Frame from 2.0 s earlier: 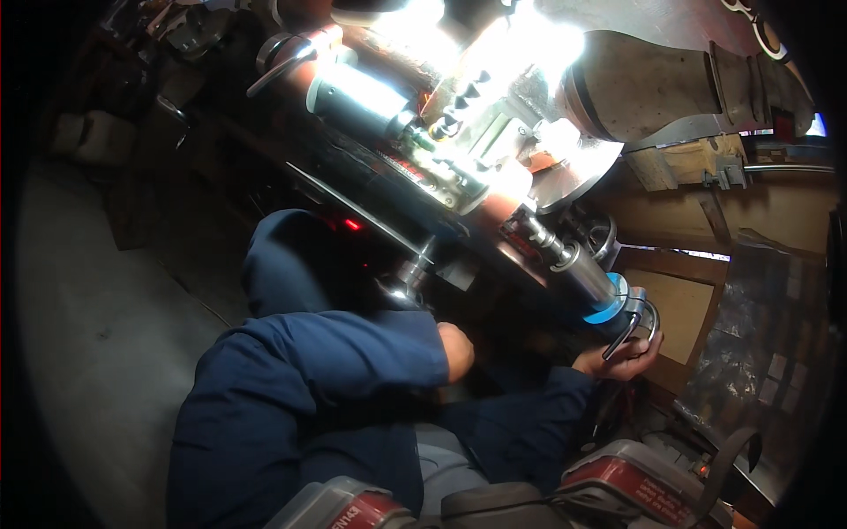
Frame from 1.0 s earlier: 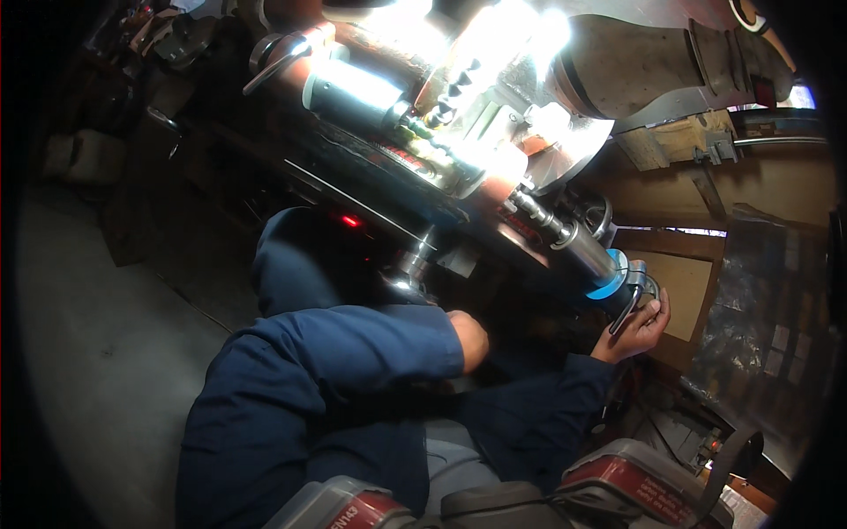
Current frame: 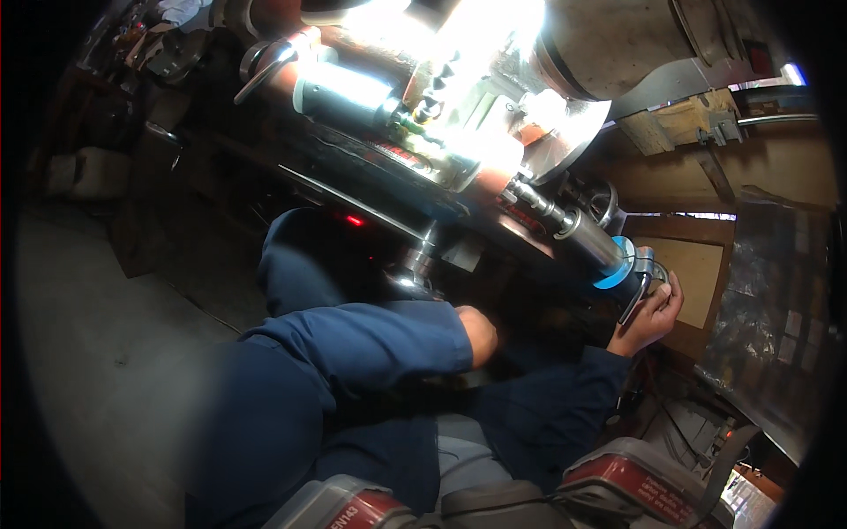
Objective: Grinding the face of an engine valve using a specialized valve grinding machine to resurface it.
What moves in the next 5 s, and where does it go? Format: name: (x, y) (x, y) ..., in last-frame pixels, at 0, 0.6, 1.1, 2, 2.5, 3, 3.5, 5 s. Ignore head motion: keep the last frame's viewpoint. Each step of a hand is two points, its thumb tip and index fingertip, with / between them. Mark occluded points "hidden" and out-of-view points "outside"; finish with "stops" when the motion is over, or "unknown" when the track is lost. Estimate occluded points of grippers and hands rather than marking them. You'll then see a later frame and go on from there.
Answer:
large chrome spoked handwheel: (655, 280) (649, 289) (649, 292) (648, 292) (648, 291) (647, 291) (640, 304) (640, 303)
left hand: (462, 360)/(465, 349) (465, 351)/(462, 347) (460, 349)/(458, 344) (458, 341)/(458, 335) (460, 342)/(460, 332) (455, 339)/(458, 332) (458, 335)/(460, 329) (463, 337)/(462, 329)
right hand: (670, 283)/(672, 273) (665, 293)/(669, 280) (650, 315)/(661, 305) (659, 305)/(667, 292) (662, 282)/(666, 268) (663, 303)/(668, 290) (636, 340)/(654, 330) (644, 325)/(662, 323)

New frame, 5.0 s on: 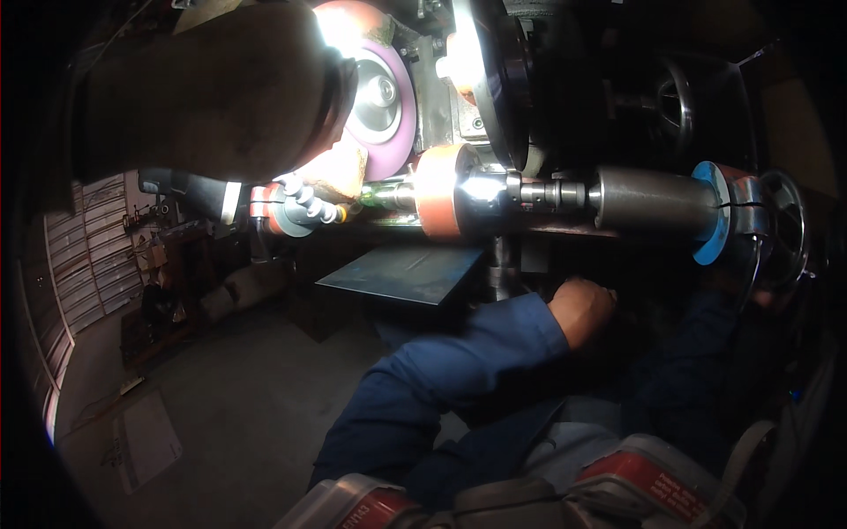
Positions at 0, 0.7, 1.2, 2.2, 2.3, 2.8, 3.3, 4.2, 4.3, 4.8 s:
large chrome spoked handwheel: (781, 231) (776, 195) (742, 154) (753, 185) (766, 187) (752, 176) (783, 177) (798, 201) (797, 199) (798, 206)
orange and steel spindle carriage with shaft: (441, 192) (441, 192) (441, 192) (441, 192) (441, 192) (487, 128) (528, 121) (547, 129) (545, 131) (540, 129)
left hand: (599, 315)/(600, 304) (612, 307)/(613, 296) (691, 330)/(709, 324) (773, 159)/(758, 137) (787, 198)/(783, 170) (273, 178)/(263, 153) (288, 155)/(276, 137) (283, 159)/(268, 147) (280, 160)/(264, 148) (277, 164)/(261, 146)
right hand: (788, 275)/(813, 257) (798, 205)/(799, 175) (754, 120)/(751, 108) (758, 219)/(800, 182) (761, 221)/(807, 197) (779, 171)/(776, 142) (743, 125)/(745, 133) (804, 170)/(799, 160) (807, 182)/(804, 165) (806, 240)/(814, 202)

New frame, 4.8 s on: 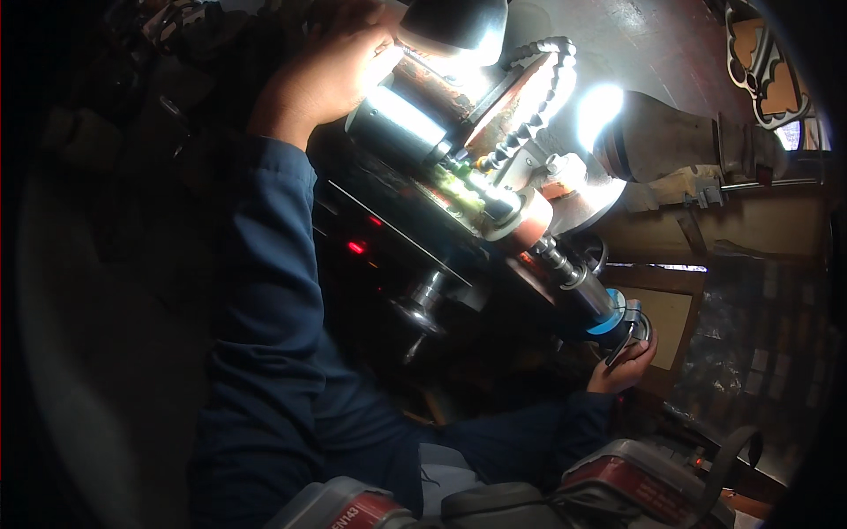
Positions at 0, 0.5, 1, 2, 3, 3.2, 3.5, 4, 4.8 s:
large chrome spoked handwheel: (634, 336) (631, 335) (630, 339) (628, 338) (625, 348) (623, 351) (621, 375) stops
orange and steel spindle carriage with shaft: (528, 221) (523, 214) (518, 209) (502, 215) (528, 210) (524, 210) (511, 236) (484, 279) (475, 272)
left hand: (391, 54)/(397, 29) (389, 51)/(397, 28) (390, 51)/(400, 29) (379, 48)/(376, 32) (386, 44)/(393, 26) (383, 47)/(387, 34) (365, 61)/(349, 59) (299, 89)/(305, 82) (287, 216)/(269, 203)
right hand: (647, 342)/(653, 330) (611, 353)/(628, 352) (607, 340)/(625, 335) (588, 335)/(611, 327) (645, 323)/(647, 314) (643, 311)/(634, 310) (666, 295)/(655, 281) (589, 277)/(591, 264) (580, 259)/(590, 241)

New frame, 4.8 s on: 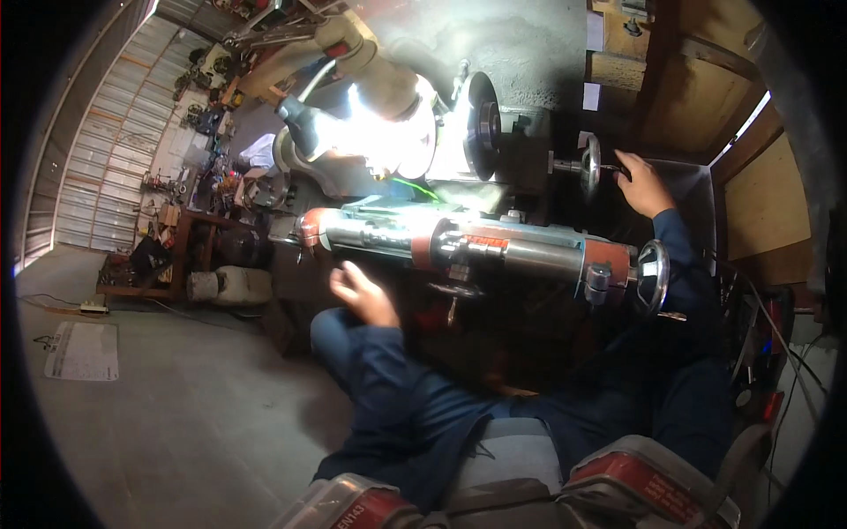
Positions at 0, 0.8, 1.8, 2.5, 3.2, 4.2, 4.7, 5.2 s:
left hand: (349, 265)/(345, 264) (485, 308)/(486, 295) (494, 322)/(494, 319) (487, 312)/(492, 303) (461, 297)/(459, 282) (471, 315)/(482, 310) (433, 283)/(408, 267) (463, 288)/(463, 278)
right hand: (620, 172)/(618, 149) (614, 178)/(613, 180) (609, 170)/(609, 168) (614, 192)/(615, 206) (612, 183)/(611, 187) (608, 180)/(606, 178) (599, 181)/(602, 178) (602, 187)/(602, 180)

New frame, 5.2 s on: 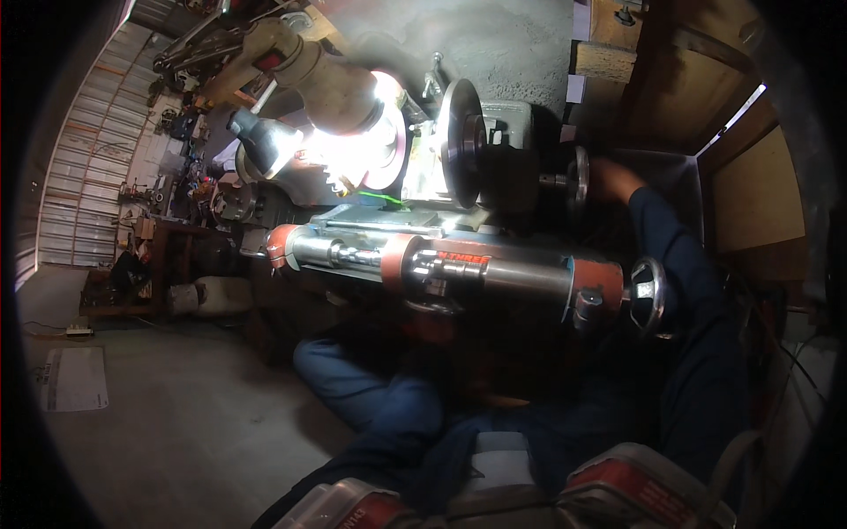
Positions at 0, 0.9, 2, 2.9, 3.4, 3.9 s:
left hand: (443, 298)/(443, 286) (418, 303)/(406, 289) (400, 308)/(391, 283) (439, 308)/(439, 280) (445, 316)/(451, 293) (457, 312)/(460, 298)
right hand: (588, 186)/(587, 178) (603, 202)/(602, 201) (593, 165)/(592, 159) (600, 169)/(597, 162) (608, 176)/(602, 173) (603, 218)/(595, 215)

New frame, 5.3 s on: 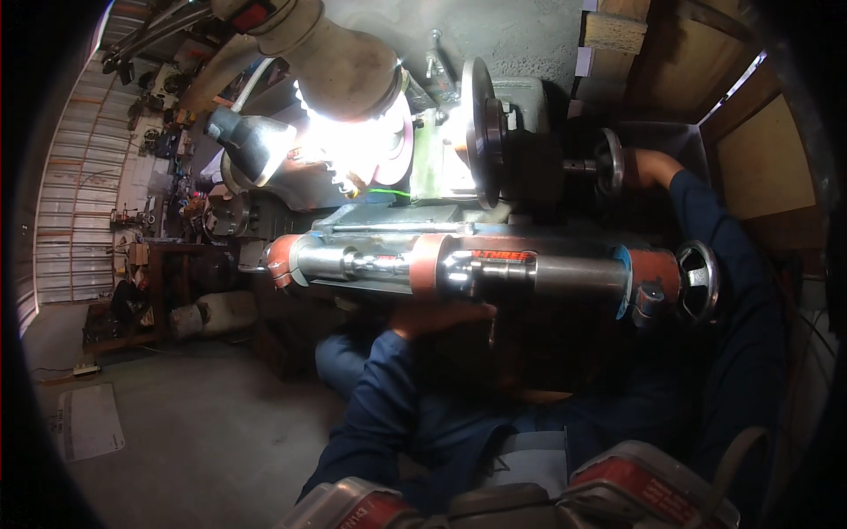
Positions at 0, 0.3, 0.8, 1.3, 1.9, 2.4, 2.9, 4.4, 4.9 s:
left hand: (482, 312)/(482, 290) (468, 309)/(469, 285) (471, 315)/(469, 291) (467, 311)/(468, 288) (461, 308)/(468, 282) (458, 305)/(467, 279) (459, 310)/(468, 285) (468, 311)/(479, 283) (469, 313)/(479, 280)
right hand: (622, 174)/(618, 170) (633, 192)/(634, 181) (627, 140)/(617, 135) (623, 176)/(618, 174) (630, 143)/(633, 146) (637, 152)/(636, 157) (641, 187)/(643, 193) (632, 191)/(634, 191) (646, 187)/(639, 182)

